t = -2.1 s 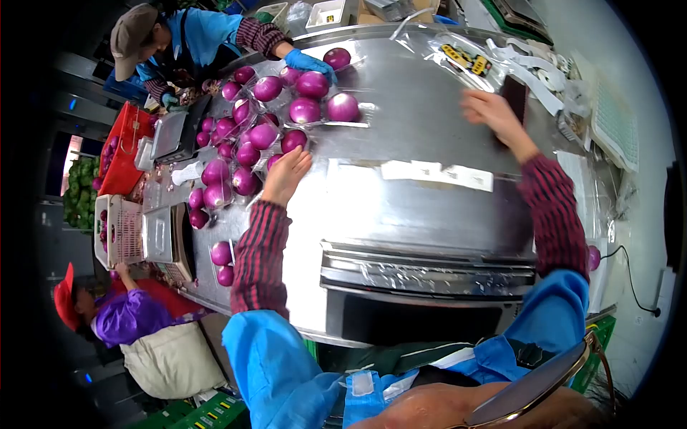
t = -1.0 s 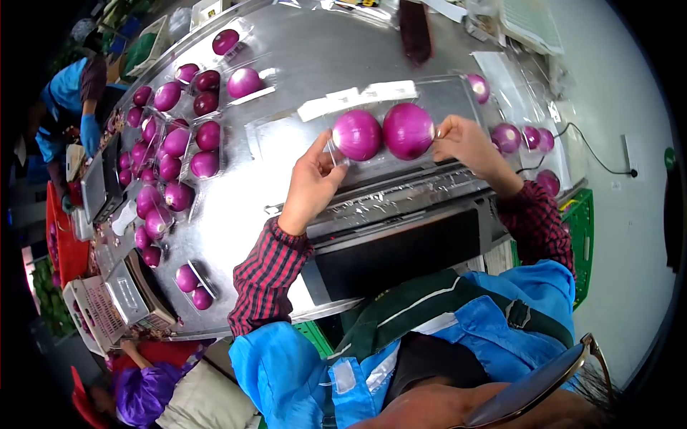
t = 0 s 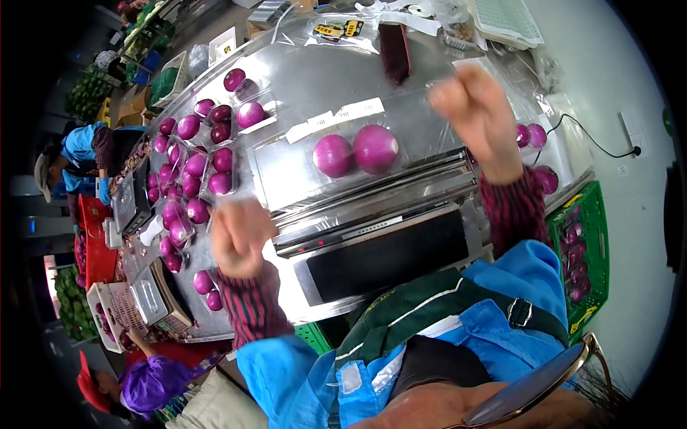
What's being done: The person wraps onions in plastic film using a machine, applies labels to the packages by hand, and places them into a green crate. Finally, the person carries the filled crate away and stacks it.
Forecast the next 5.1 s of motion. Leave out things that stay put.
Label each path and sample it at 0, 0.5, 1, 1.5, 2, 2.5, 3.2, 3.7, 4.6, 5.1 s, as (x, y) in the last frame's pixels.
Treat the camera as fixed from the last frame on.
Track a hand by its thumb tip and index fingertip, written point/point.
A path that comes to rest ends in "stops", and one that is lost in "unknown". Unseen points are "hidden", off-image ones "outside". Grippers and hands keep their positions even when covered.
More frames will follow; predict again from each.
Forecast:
clear tray of two red onions: (355, 151) (366, 170) (395, 258) (402, 290) (414, 321) (422, 261) (506, 96) stops
clear tray of one red onion: (252, 115) (252, 115) (252, 115) (252, 115) (252, 115) (252, 115) (252, 115) (252, 115) (323, 129) (350, 154)
clear plastic wrapping film: (363, 177) (367, 181) (382, 204) (382, 204) (382, 204) (382, 204) (382, 204) (382, 204) (382, 204) (367, 198)
left hand: (216, 209)/(231, 237) (313, 163)/(325, 159) (350, 245)/(367, 254) (345, 309)/(353, 320) (411, 309)/(410, 296) (382, 266)/(408, 253) (297, 182)/(293, 174) (236, 130)/(235, 134) (319, 138)/(293, 125) (315, 219)/(293, 216)
right hand: (470, 82)/(445, 79) (391, 133)/(388, 145) (425, 230)/(423, 251) (463, 262)/(461, 271) (431, 301)/(421, 301) (492, 253)/(471, 227) (529, 94)/(526, 94) (287, 98)/(290, 94) (374, 118)/(364, 98) (431, 179)/(443, 167)

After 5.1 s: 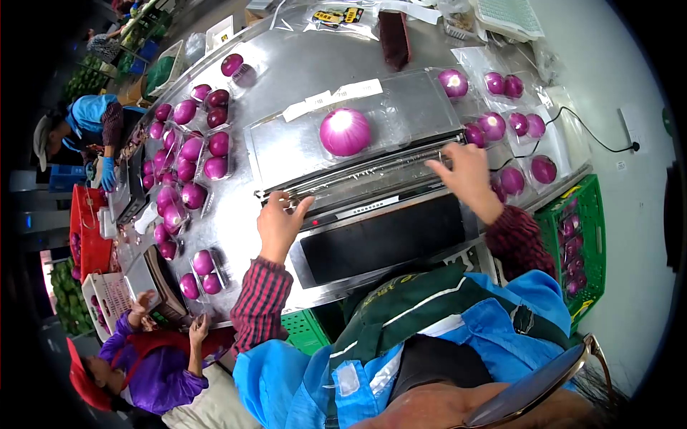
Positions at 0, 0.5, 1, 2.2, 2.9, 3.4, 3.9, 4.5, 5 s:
clear tray of one red onion: (348, 132) (348, 132) (355, 130) (398, 278) (418, 304) (431, 211) (442, 40) (435, 42) (428, 44)
clear tray of two red onions: (207, 272) (207, 272) (207, 272) (207, 272) (207, 272) (207, 272) (207, 272) (208, 273) (223, 264)
clear plastic wrapping film: (365, 180) (376, 189) (364, 155) (369, 183) stops
left hand: (312, 199)/(289, 196) (290, 238)/(301, 239) (323, 124)/(331, 116) (339, 283)/(348, 287) (402, 295)/(401, 272) (415, 221)/(416, 199) (353, 196)/(343, 185) (222, 289)/(214, 293) (236, 290)/(222, 288)
right hand: (431, 160)/(442, 149) (478, 131)/(458, 125) (393, 103)/(384, 99) (474, 240)/(469, 252) (421, 274)/(413, 286) (487, 187)/(474, 181) (468, 41)/(464, 41) (229, 148)/(224, 145) (226, 256)/(210, 241)

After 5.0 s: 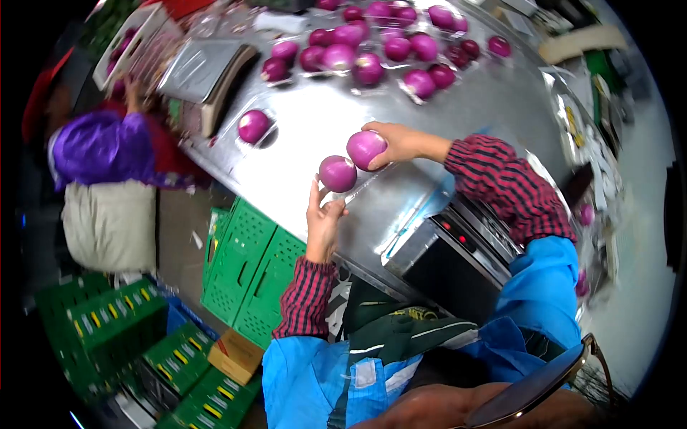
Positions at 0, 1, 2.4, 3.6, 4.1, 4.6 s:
clear tray of two red onions: (352, 162) (552, 234) (489, 297) (462, 365) (516, 334) (601, 265)
left hand: (342, 202)/(319, 177) (493, 247)/(492, 223) (493, 268)/(481, 280) (487, 358)/(486, 334) (522, 326)/(518, 321) (546, 315)/(540, 296)
right hand: (375, 166)/(366, 130) (550, 295)/(549, 291) (522, 307)/(506, 309) (467, 352)/(460, 342) (540, 351)/(537, 334) (597, 279)/(603, 276)

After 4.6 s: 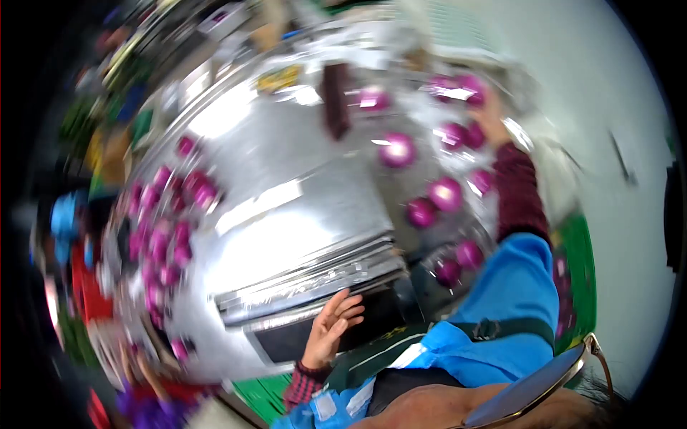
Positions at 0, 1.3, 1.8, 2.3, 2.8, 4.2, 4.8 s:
clear tray of two red onions: (456, 89) hidden (444, 98) stops
clear tray of one red onion: (180, 349) (203, 343) (220, 284) (281, 251) (281, 251) (330, 352) (351, 355)
clear plastic wrapping film: (311, 284) (311, 284) (311, 284) (304, 273) (321, 309) (301, 282) (301, 282)
left hand: (345, 322)/(346, 293) (215, 360)/(211, 356) (212, 308)/(210, 289) (232, 309)/(225, 302) (252, 359)/(255, 345) (288, 360)/(307, 361) (322, 359)/(330, 357)
right hand: (474, 104)/(476, 89) (197, 348)/(193, 330) (231, 306)/(220, 261) (344, 283)/(360, 262) (369, 307)/(356, 306) (365, 342)/(366, 350) (365, 355)/(364, 353)

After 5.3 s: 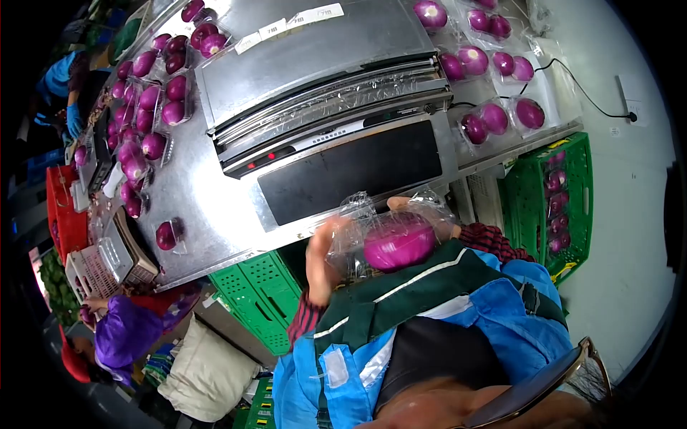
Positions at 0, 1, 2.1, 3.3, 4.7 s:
clear tray of one red onion: (395, 240) (238, 221) stops
clear tray of one dark red onion: (167, 235) (169, 240) (309, 54) (299, 46) (368, 210)
clear plastic wrapping film: (327, 107) (327, 107) (327, 107) (307, 50) (338, 109)
left hand: (350, 235)/(348, 216) (173, 273)/(179, 272) (266, 81)/(266, 69) (241, 22)/(253, 27) (301, 222)/(310, 227)
right hand: (392, 199)/(386, 209) (157, 257)/(144, 241) (306, 29)/(312, 26) outside (438, 180)/(430, 181)

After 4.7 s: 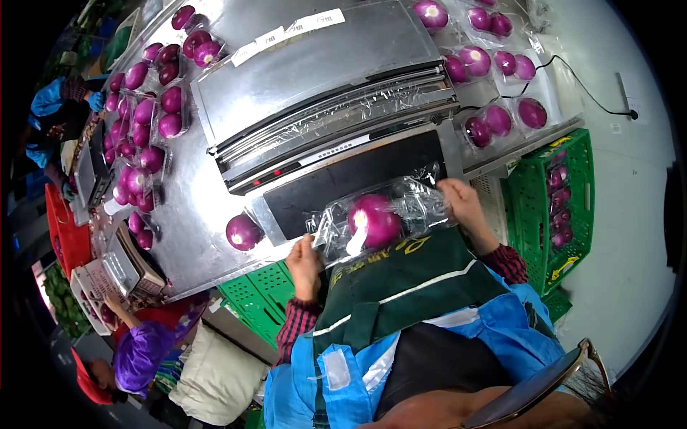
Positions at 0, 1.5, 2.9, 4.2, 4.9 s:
clear tray of one red onion: (244, 232) (244, 233) (328, 198) stops
clear tray of one dark red onion: (375, 220) (421, 167) stops
white label backing sheet: hidden hidden (462, 266) (381, 316) (404, 283)
green and white printed label: hidden hidden (452, 268) (329, 226) (335, 226)
left hand: (309, 234)/(317, 239) (220, 246)/(219, 238) (430, 270)/(453, 264) (378, 319)/(390, 307) (372, 274)/(386, 258)
right hand: (442, 188)/(434, 189) (485, 152)/(480, 141) (477, 284)/(478, 275) (343, 256)/(320, 240) (435, 295)/(428, 295)

